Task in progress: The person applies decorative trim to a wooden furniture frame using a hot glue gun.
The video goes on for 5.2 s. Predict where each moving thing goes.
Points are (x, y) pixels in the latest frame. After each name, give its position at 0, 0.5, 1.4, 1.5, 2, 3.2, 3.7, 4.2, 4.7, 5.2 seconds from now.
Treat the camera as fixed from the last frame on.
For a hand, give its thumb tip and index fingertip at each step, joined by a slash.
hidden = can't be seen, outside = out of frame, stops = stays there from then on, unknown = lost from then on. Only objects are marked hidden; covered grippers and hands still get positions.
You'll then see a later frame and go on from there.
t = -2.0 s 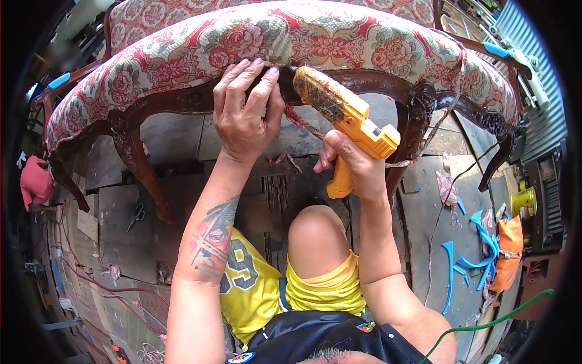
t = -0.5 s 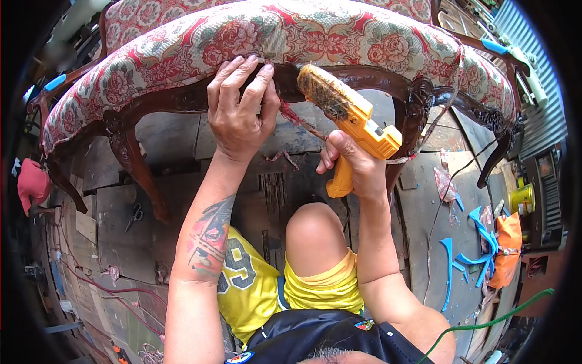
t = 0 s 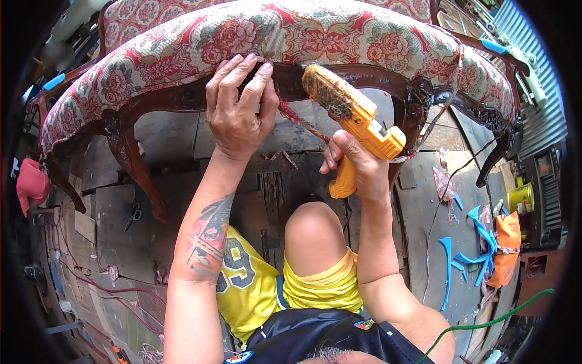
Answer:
yellow hot glue gun: (358, 121) (360, 121) (369, 117) (370, 118) (392, 117) (374, 310) stops
floral fabric trim strip: (310, 127) (311, 128) (314, 131) (314, 132) (329, 146) (342, 157) (378, 172) (365, 148) (359, 146) (360, 147)
left hand: (264, 79)/(271, 65) (263, 80)/(271, 65) (264, 79)/(271, 65) (263, 79)/(271, 65) (265, 80)/(270, 64) (265, 80)/(266, 62) (251, 71)/(253, 59) (256, 74)/(260, 61) (257, 76)/(266, 59) (260, 78)/(270, 59)
right hand: (335, 135)/(331, 133) (336, 134)/(334, 133) (349, 129)/(344, 123) (348, 128)/(344, 124) (361, 148)/(375, 135) (375, 210)/(384, 200) (292, 87)/(294, 67) (304, 57)/(295, 49) (313, 69)/(293, 58) (313, 71)/(296, 60)

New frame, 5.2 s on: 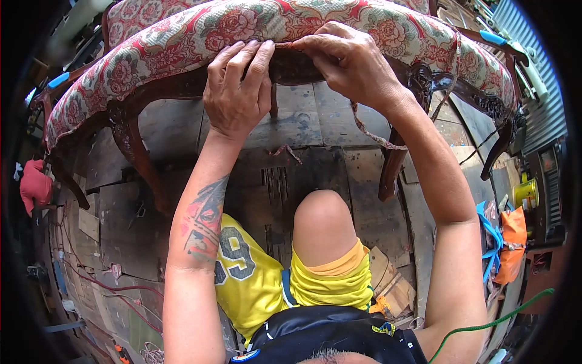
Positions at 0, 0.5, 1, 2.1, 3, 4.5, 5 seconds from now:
floral fabric trim strip: (362, 127) (361, 127) (361, 125) (362, 127) (366, 125) (367, 127) (381, 122)
right hand: (313, 55)/(296, 45) (312, 58)/(296, 46) (314, 60)/(298, 47) (321, 63)/(300, 49) (322, 66)/(301, 47) (321, 63)/(306, 46) (329, 46)/(324, 45)

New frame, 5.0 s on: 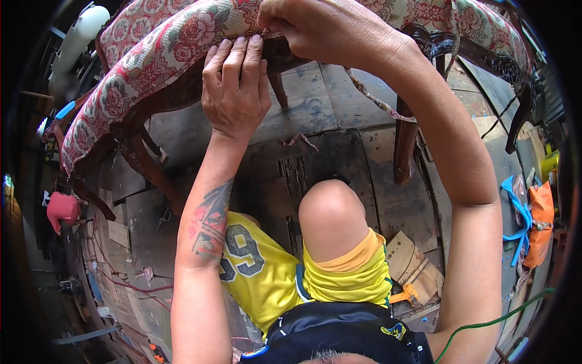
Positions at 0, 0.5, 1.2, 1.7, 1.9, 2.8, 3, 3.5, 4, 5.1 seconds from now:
floral fabric trim strip: (373, 99) (370, 102) (371, 104) (453, 64) (455, 56) (444, 68) (443, 73) (419, 129) (409, 129) (394, 125)
left hand: (259, 59)/(259, 37) (259, 59)/(258, 37) (265, 64)/(259, 38) (266, 65)/(263, 39) (269, 64)/(264, 40) (271, 67)/(255, 39) (270, 67)/(255, 38) (272, 65)/(264, 38) stops
right hand: (291, 27)/(286, 27) (301, 40)/(287, 34) (310, 43)/(273, 37) (302, 48)/(277, 35) (303, 48)/(278, 36) (302, 46)/(274, 36) (298, 48)/(271, 37) (298, 49)/(274, 37) (297, 49)/(274, 35) (292, 62)/(268, 37)

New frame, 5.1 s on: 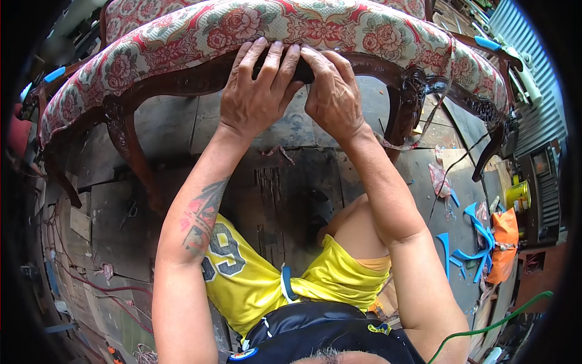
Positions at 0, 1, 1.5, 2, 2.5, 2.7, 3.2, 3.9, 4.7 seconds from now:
floral fabric trim strip: (391, 146) (376, 133) (374, 131) (375, 133) (371, 136) (369, 132) (371, 138) stops
left hand: (298, 78)/(296, 50) (259, 66)/(268, 45) (273, 66)/(277, 44) (273, 69)/(278, 44) stops
right hand: (313, 77)/(304, 50) (286, 79)/(294, 48) (285, 80)/(292, 46) (282, 78)/(289, 45) stops

